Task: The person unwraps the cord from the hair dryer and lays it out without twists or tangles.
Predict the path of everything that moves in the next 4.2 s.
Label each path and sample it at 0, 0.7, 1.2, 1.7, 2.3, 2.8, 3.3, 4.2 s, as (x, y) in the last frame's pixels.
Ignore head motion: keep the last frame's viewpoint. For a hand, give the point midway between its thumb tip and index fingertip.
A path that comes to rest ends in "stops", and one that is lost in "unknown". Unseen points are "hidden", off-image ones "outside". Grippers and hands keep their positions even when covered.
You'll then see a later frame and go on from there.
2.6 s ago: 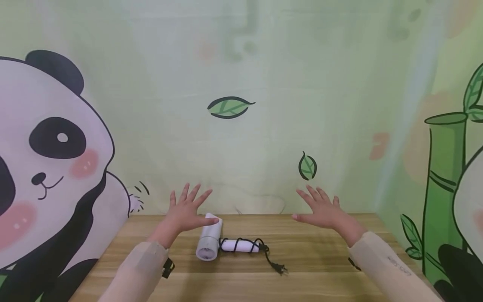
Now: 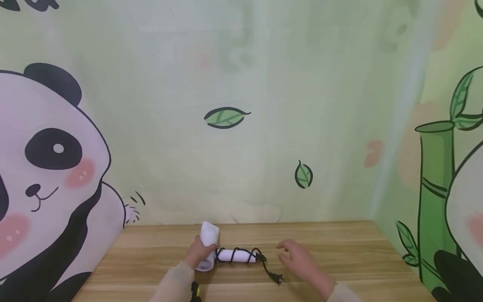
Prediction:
white hair dryer: (215, 251) (212, 234) (208, 219) (199, 202) (197, 199) (195, 202) (188, 204) (184, 203)
black power cord with plug: (254, 254) (249, 244) (248, 231) (230, 217) (234, 213) (240, 213) (240, 214) (241, 216)
left hand: (209, 235) (204, 219) (200, 203) (191, 187) (189, 184) (189, 188) (183, 190) (178, 188)
right hand: (272, 244) (281, 234) (275, 231) (257, 221) (245, 237) (262, 228) unknown

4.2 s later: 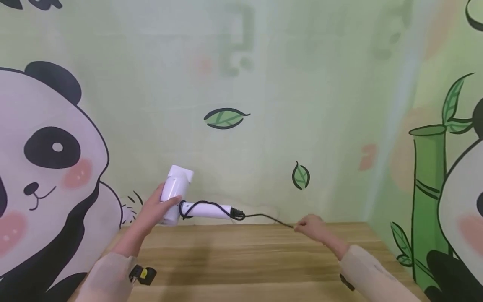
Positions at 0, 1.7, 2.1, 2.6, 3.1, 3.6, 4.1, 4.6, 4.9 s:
white hair dryer: (183, 202) (161, 199) (160, 205) (144, 203) (157, 211) (146, 217) (135, 236) (163, 240) (185, 244)
black power cord with plug: (240, 216) (237, 208) (251, 176) (266, 204) (271, 218) (297, 188) (303, 213) (302, 244) (300, 280)
left hand: (177, 187) (157, 185) (154, 190) (140, 190) (152, 196) (143, 202) (132, 222) (161, 223) (179, 226)
right hand: (289, 223) (314, 220) (335, 146) (362, 196) (353, 206) (392, 170) (405, 198) (378, 197) (356, 200)

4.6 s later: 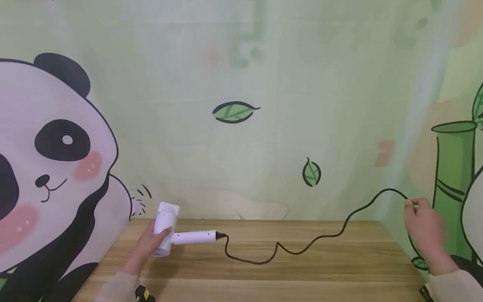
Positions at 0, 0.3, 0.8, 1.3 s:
white hair dryer: (171, 234) (192, 239) (206, 248) (207, 251)
black power cord with plug: (311, 243) (309, 279) (306, 279) hidden
left hand: (169, 217) (187, 221) (199, 228) (202, 229)
right hand: (394, 198) (370, 200) (352, 222) unknown

